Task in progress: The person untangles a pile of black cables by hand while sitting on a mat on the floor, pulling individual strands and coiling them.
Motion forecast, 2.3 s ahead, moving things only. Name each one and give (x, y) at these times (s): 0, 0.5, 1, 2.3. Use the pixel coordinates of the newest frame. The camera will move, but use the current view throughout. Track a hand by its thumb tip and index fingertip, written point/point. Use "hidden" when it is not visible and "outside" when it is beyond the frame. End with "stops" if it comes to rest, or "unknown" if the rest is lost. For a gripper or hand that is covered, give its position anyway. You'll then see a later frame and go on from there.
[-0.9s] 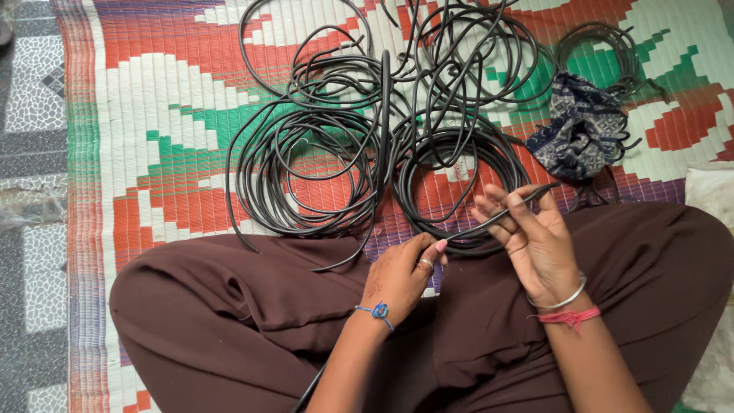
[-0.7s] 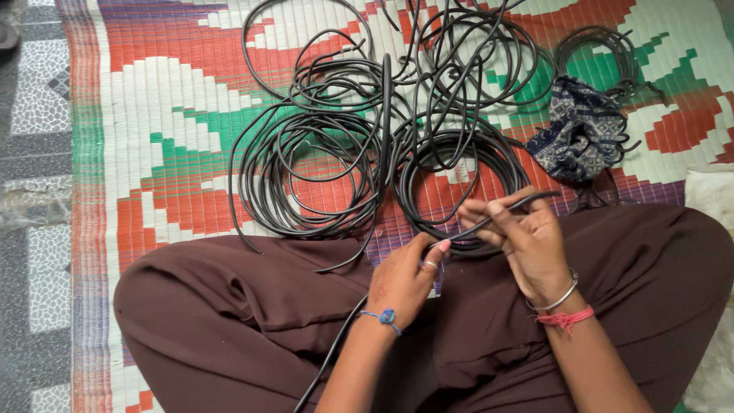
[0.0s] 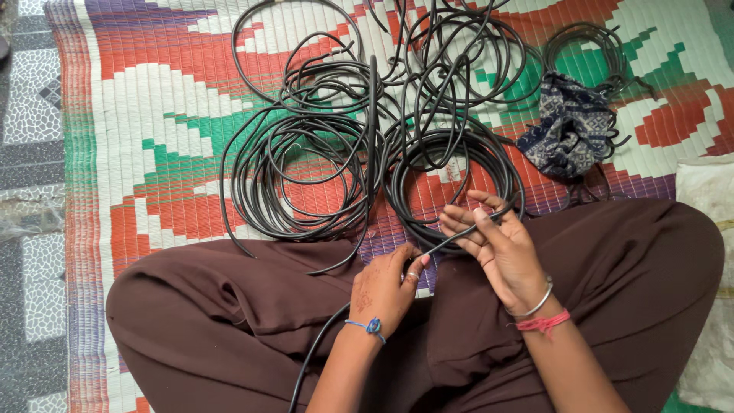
long black cable strand: (434, 250) (435, 253) (427, 251) (426, 222)
left hand: (427, 260)/(417, 259) (427, 264)/(420, 263) (439, 253)/(427, 247) (435, 220)/(427, 222)
right hand: (482, 212)/(469, 199) (487, 209)/(472, 194) (463, 226)/(449, 212) (521, 165)/(542, 132)

